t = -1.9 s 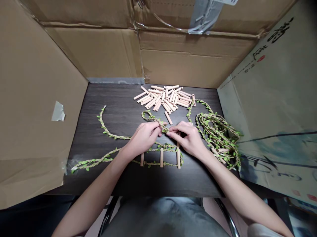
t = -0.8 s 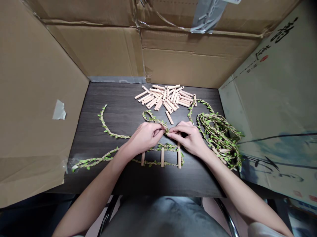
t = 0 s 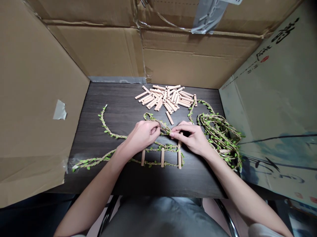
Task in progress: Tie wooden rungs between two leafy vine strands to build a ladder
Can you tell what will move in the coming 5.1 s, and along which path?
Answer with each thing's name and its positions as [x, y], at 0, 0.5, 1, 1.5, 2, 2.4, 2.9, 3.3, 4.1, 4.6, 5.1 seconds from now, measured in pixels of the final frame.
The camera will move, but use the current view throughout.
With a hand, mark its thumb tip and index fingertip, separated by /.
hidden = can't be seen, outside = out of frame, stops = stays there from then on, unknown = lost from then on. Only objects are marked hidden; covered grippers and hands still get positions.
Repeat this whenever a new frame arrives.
leafy vine strand: [158, 124] [159, 127] [162, 124] [163, 126] [162, 129] [161, 127] [161, 130] [161, 130] [167, 128] [161, 127] [160, 128]
left hand: [158, 129]/[157, 135] [151, 124]/[151, 129] [148, 124]/[151, 122] [155, 129]/[155, 133] [149, 127]/[150, 124] [153, 127]/[153, 129] [160, 133]/[160, 130] [156, 131]/[153, 132] [164, 134]/[164, 131] [160, 132]/[161, 124] [158, 129]/[159, 129]

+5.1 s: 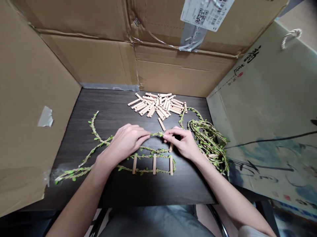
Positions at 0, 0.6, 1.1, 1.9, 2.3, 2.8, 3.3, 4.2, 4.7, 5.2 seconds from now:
leafy vine strand: [153, 134] [121, 132] [115, 127] [132, 125] [121, 125] [127, 122] [127, 122] [119, 129] [113, 128] [117, 130]
left hand: [151, 136]/[151, 136] [154, 133]/[155, 134] [147, 127]/[147, 127] [129, 126]/[139, 117] [154, 137]/[156, 134] [161, 146]/[161, 145] [159, 143]/[159, 144] [156, 134]/[156, 134] unknown
right hand: [163, 137]/[162, 137] [162, 137]/[161, 138] [164, 136]/[164, 139] [161, 138]/[160, 137] [167, 140]/[170, 134] [166, 142]/[170, 140] [165, 142]/[170, 140] [160, 141]/[161, 142] stops

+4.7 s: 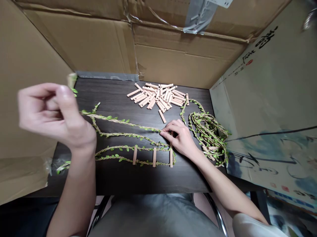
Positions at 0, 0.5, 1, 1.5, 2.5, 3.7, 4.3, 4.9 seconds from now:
leafy vine strand: [111, 119] [116, 121] [117, 122] [119, 122] [120, 123] [123, 124] stops
right hand: [161, 133]/[162, 134] [160, 133]/[161, 133] [160, 134]/[160, 134] [162, 134]/[160, 134] [164, 131]/[159, 128] [167, 132]/[165, 125] [166, 135]/[167, 133] [165, 134]/[164, 128]

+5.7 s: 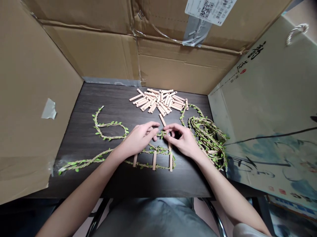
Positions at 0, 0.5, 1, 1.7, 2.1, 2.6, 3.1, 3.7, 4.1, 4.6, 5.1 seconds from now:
leafy vine strand: [123, 126] [134, 115] [138, 107] [143, 108] [145, 108] [141, 110] [139, 110] [140, 111] [139, 111] [139, 112] [137, 113]
left hand: [159, 129]/[161, 129] [125, 105]/[133, 104] [126, 122]/[122, 116] [146, 124]/[140, 120] [150, 138]/[152, 138] [162, 134]/[160, 136] [161, 133]/[160, 133] [161, 135]/[161, 131] [160, 136]/[161, 132] [164, 135]/[163, 131] [163, 134]/[163, 130]

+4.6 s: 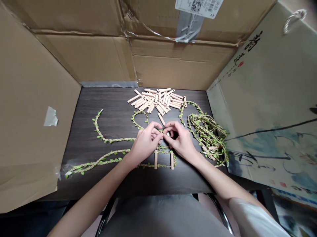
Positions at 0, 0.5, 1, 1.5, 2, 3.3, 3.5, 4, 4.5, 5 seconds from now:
leafy vine strand: [137, 113] [135, 114] [136, 116] [136, 118] [138, 115] [141, 118] [141, 118] [143, 118] [155, 124] [158, 128]
left hand: [163, 135]/[162, 131] [163, 134]/[162, 129] [169, 130]/[167, 132] [167, 129]/[162, 132] [160, 130]/[164, 126] [162, 133]/[163, 133] [160, 131]/[163, 132] [158, 127]/[160, 128] [149, 120]/[151, 115] [155, 123]/[158, 122]
right hand: [164, 135]/[165, 128] [164, 134]/[167, 133] [167, 133]/[172, 138] [166, 135]/[172, 136] stops

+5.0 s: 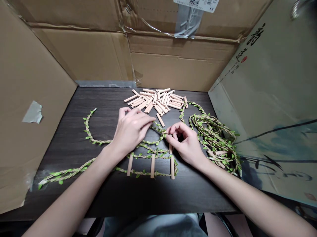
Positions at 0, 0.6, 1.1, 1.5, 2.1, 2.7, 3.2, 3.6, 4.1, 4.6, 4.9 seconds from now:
leafy vine strand: [155, 128] [158, 136] [155, 129] [157, 137] [124, 124] [120, 115] stops
left hand: [152, 122]/[155, 121] [160, 130]/[160, 130] [150, 121]/[150, 121] [157, 129]/[158, 130] [155, 129]/[160, 130] [155, 127]/[158, 128] [152, 131]/[165, 128] [160, 131]/[164, 134] [157, 131]/[158, 133] [159, 132]/[157, 134] [160, 133]/[158, 134]
right hand: [166, 135]/[171, 135] [167, 135]/[170, 135] [167, 136]/[170, 135] [167, 136]/[171, 136] [166, 136]/[171, 135] [165, 136]/[171, 136] [165, 137]/[170, 135] [163, 138]/[164, 132] [163, 138]/[164, 133] [164, 138]/[163, 137] [165, 138]/[164, 136]

